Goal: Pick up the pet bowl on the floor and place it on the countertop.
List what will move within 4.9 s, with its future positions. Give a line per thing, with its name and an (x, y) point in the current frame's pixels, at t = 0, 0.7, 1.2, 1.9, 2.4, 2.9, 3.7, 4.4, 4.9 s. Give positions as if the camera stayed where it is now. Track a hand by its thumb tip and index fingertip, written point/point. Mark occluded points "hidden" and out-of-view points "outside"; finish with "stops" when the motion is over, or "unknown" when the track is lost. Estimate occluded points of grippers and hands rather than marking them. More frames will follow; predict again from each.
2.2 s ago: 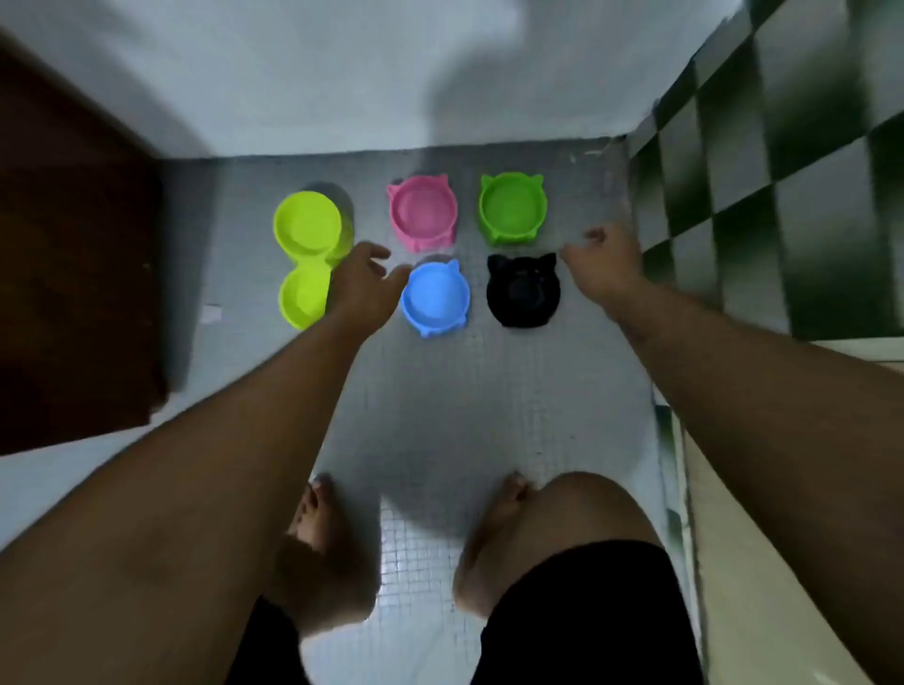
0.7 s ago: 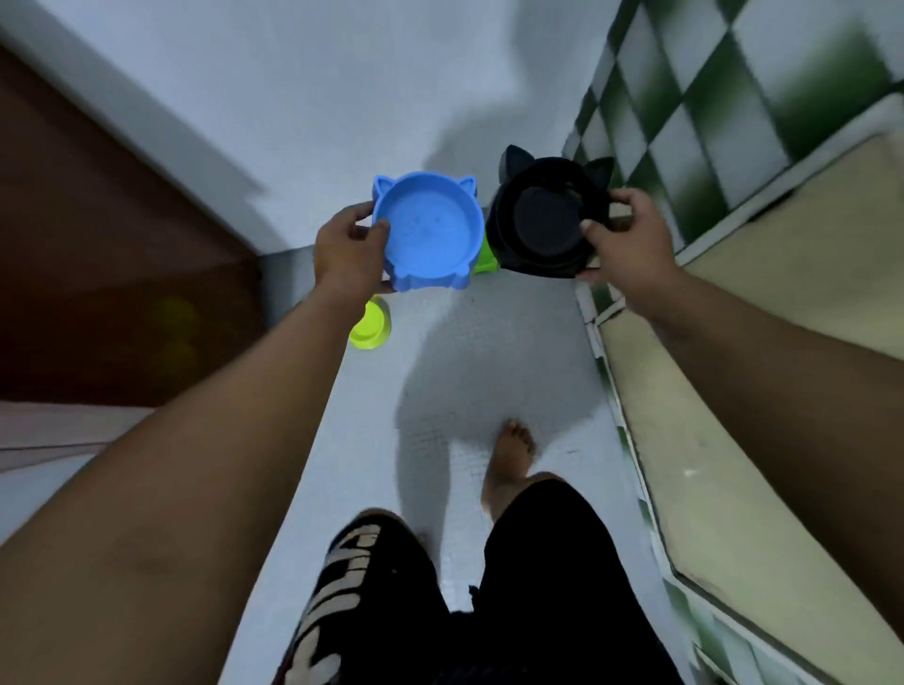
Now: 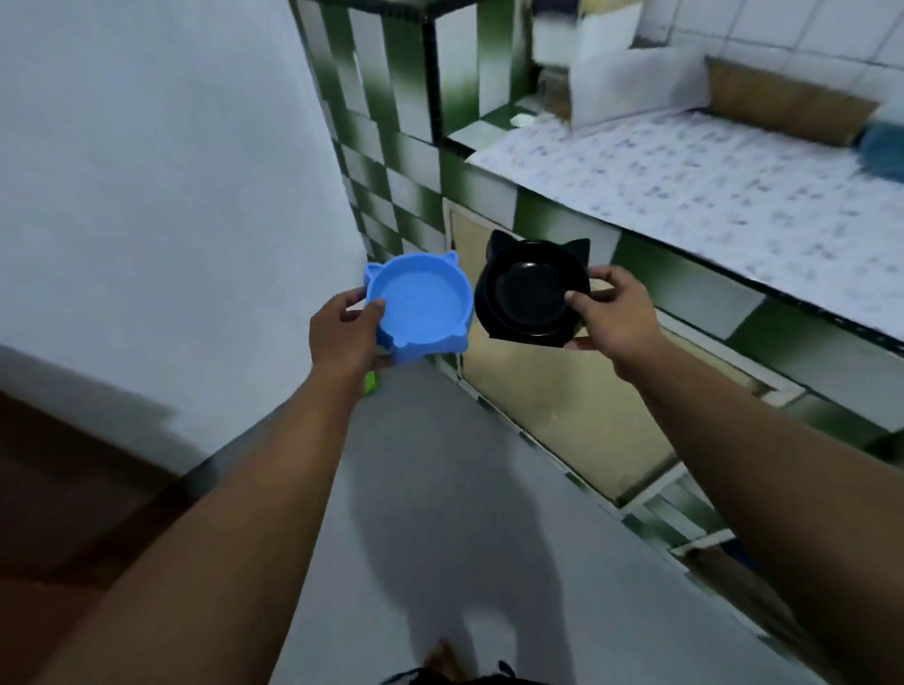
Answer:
blue cat-shaped pet bowl: (420, 304) outside outside outside outside outside outside hidden hidden
black cat-shaped pet bowl: (533, 290) outside outside outside outside outside outside hidden hidden
left hand: (385, 302)/(375, 291) outside outside outside outside outside outside (576, 620)/(514, 598) (387, 397)/(347, 393)
right hand: (572, 292)/(582, 277) outside outside outside outside outside outside (655, 526)/(637, 474) (440, 337)/(433, 311)

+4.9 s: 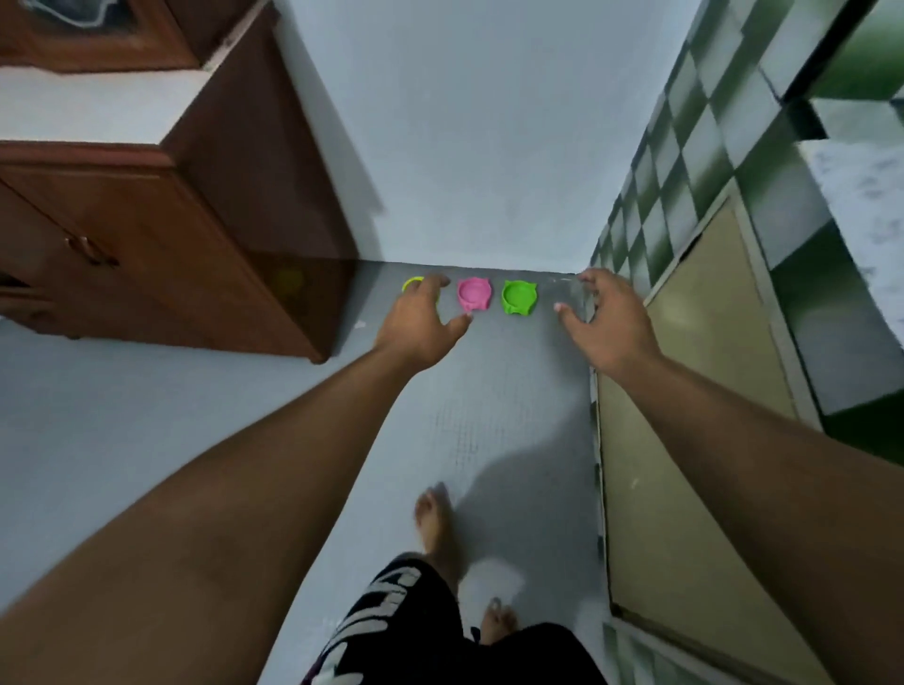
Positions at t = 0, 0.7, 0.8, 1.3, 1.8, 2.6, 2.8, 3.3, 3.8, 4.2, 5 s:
pink cat-shaped pet bowl: (475, 294) (475, 294) (475, 294) (478, 292) (478, 292) (477, 242) (474, 214) (504, 245) (576, 384) outside hidden
green cat-shaped pet bowl: (518, 297) (518, 297) (518, 297) (519, 299) (513, 296) (527, 239) (533, 210) (602, 245) (720, 499) outside hidden
left hand: (467, 317)/(444, 286) (478, 281)/(466, 277) (477, 289)/(466, 286) (470, 297)/(460, 290) (472, 289)/(462, 284) (460, 236)/(461, 229) (452, 204)/(454, 198) (467, 231)/(471, 219) (542, 376)/(541, 340) outside/(633, 650) unknown
right hand: (560, 308)/(581, 281) (533, 274)/(548, 272) (531, 284)/(547, 283) (523, 300)/(534, 305) (523, 298)/(527, 290) (544, 240)/(547, 233) (557, 212)/(561, 202) (642, 255)/(650, 236) (782, 542)/(818, 506) outside unknown

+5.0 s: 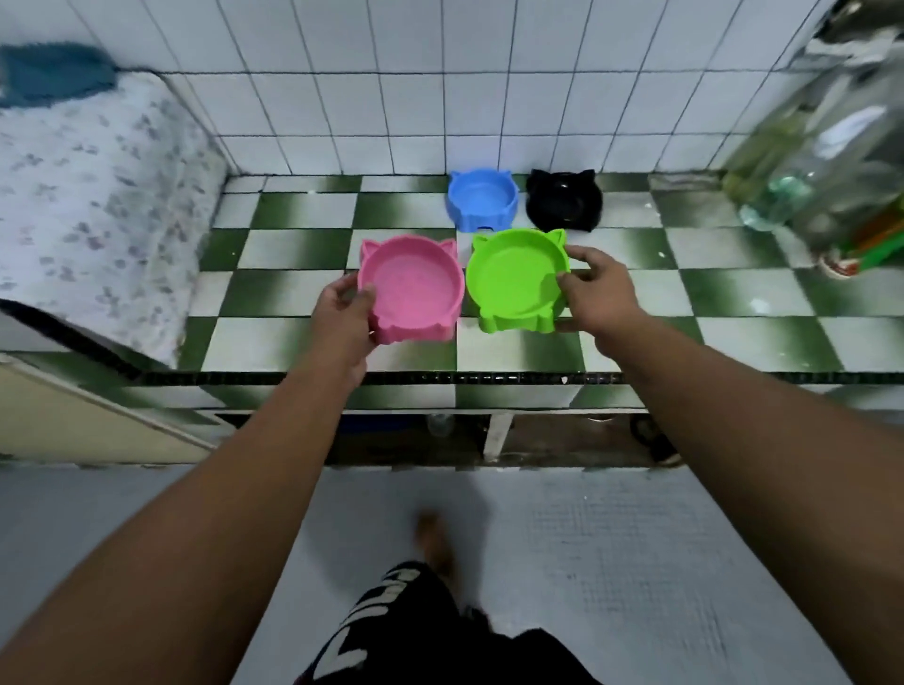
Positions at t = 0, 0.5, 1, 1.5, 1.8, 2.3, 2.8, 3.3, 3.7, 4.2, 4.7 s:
pink cat-shaped pet bowl: (411, 287) (472, 261) (483, 266) stops
green cat-shaped pet bowl: (517, 280) (571, 264) (575, 270) (570, 262) stops
left hand: (372, 290)/(361, 281) (443, 257)/(434, 255) (451, 261)/(444, 261) (457, 252)/(437, 254) (389, 260)/(372, 261) outside outside outside outside outside outside
right hand: (562, 276)/(560, 252) (608, 265)/(604, 248) (617, 273)/(611, 260) (599, 233)/(617, 218) (472, 227)/(476, 203) (71, 473)/(65, 438) outside outside outside outside outside

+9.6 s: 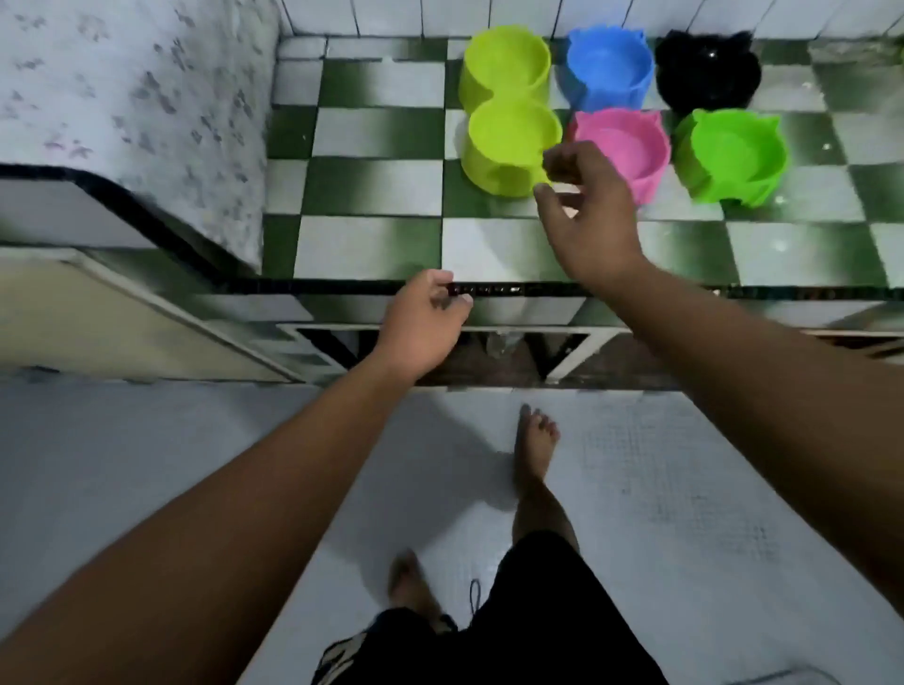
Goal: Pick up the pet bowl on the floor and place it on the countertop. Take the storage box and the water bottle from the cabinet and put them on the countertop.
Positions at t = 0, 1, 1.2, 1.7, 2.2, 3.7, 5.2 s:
blue storage box with handle: (412, 331) (412, 331) (422, 321) (427, 347) (427, 395) (376, 183) (314, 140)
left hand: (469, 295)/(454, 280) (406, 339)/(382, 318) (404, 333)/(380, 311) (409, 368)/(371, 347) (404, 437)/(360, 405) (346, 258)/(349, 267) (527, 388)/(526, 385)
right hand: (544, 186)/(550, 164) (443, 331)/(462, 307) (441, 326)/(460, 303) (448, 358)/(466, 332) (460, 422)/(488, 385) (388, 105)/(370, 60) (624, 316)/(629, 305)

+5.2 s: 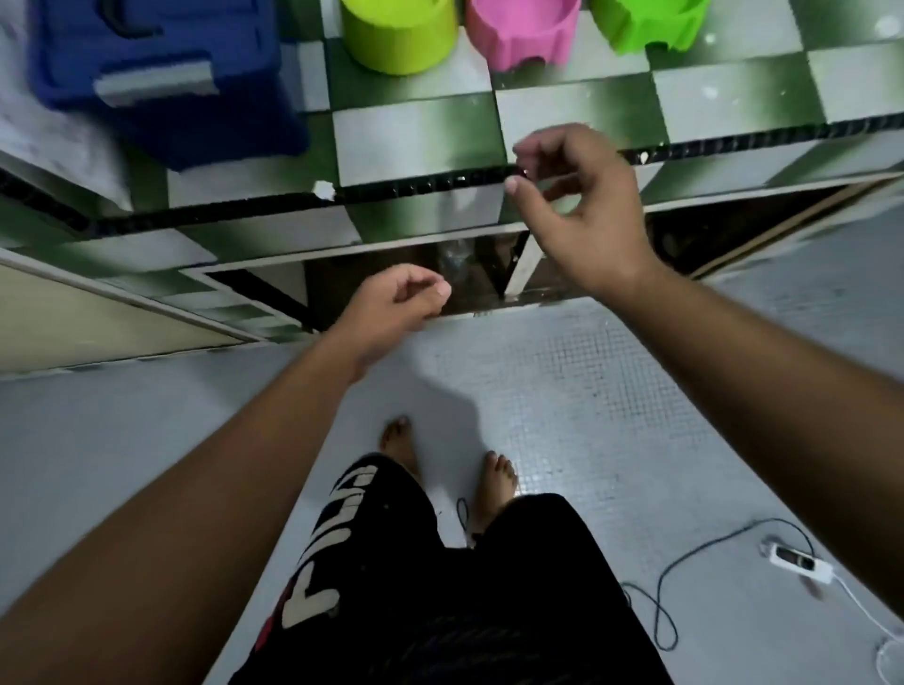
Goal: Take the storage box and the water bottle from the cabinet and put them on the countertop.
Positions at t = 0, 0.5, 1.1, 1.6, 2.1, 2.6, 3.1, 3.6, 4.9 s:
clear water bottle with green label: (455, 260) (455, 260) (457, 247) (466, 283) (523, 310) (750, 188) outside outside outside
left hand: (445, 289)/(444, 286) (448, 291)/(441, 298) (465, 269)/(457, 251) (477, 306)/(466, 282) (523, 349)/(519, 309) (746, 257)/(705, 184) outside outside outside
right hand: (520, 177)/(528, 165) (446, 283)/(461, 264) (451, 245)/(464, 231) (462, 276)/(475, 266) (527, 297)/(545, 282) (828, 129)/(826, 123) outside outside outside

